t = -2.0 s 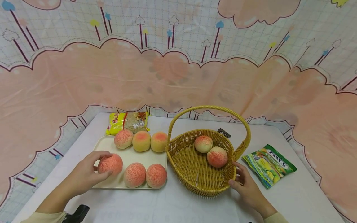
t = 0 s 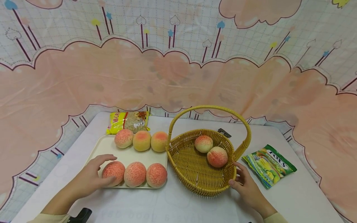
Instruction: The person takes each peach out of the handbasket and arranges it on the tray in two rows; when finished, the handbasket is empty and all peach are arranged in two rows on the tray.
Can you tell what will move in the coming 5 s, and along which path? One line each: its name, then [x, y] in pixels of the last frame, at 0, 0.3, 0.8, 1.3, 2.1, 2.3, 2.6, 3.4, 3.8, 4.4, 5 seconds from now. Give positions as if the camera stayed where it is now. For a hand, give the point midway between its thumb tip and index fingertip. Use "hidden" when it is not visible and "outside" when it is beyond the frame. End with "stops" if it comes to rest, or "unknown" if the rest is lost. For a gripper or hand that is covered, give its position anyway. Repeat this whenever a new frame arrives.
pink and cream peach: [217, 157] [217, 157] [217, 157] [217, 157] [217, 157] [217, 157] [217, 157] [218, 157] [215, 158] [211, 161] [211, 166]
left hand: [115, 167] [121, 163] [149, 163] [173, 162] [206, 155] [210, 154] [212, 153] [221, 154] [217, 156] [210, 158] [210, 163]

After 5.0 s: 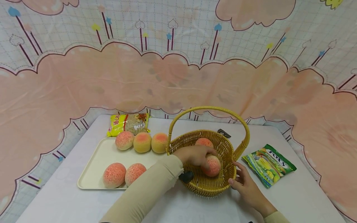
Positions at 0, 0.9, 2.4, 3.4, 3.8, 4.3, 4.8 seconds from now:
pink and cream peach: [211, 166] [210, 169] [152, 160] [101, 156] [97, 155] [98, 150] [102, 146]
left hand: [210, 163] [207, 167] [148, 157] [93, 152] [90, 152] [92, 148] [96, 143]

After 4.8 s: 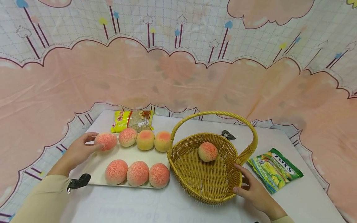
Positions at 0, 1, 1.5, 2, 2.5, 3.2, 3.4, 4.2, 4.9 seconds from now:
left hand: [100, 139] [101, 134] [105, 135] [106, 133] [105, 131] [121, 136] [130, 143] [174, 161] [199, 155]

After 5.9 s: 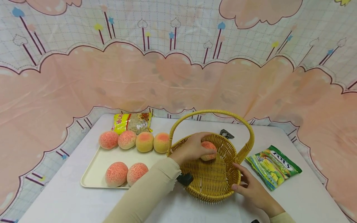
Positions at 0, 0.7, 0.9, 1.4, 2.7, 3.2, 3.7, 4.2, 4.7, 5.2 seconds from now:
pink and cream peach: [208, 151] [208, 151] [208, 152] [212, 160] [213, 158] [214, 161] [206, 167] [189, 169] [167, 165] [140, 158]
left hand: [211, 142] [210, 143] [210, 144] [212, 150] [213, 155] [213, 158] [205, 164] [187, 166] [165, 162] [138, 156]

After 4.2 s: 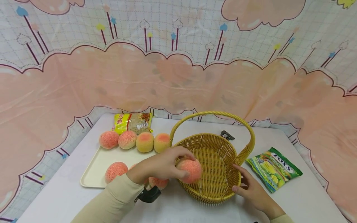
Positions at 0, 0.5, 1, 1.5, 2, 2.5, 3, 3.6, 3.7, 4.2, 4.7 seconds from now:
pink and cream peach: [189, 170] [168, 165] [141, 159] [122, 155] [111, 157] [101, 160] [96, 163] [95, 166] [95, 167] [96, 170] [96, 172]
left hand: [187, 167] [165, 162] [138, 156] [120, 150] [110, 152] [100, 155] [94, 157] [93, 160] [93, 161] [93, 164] [94, 166]

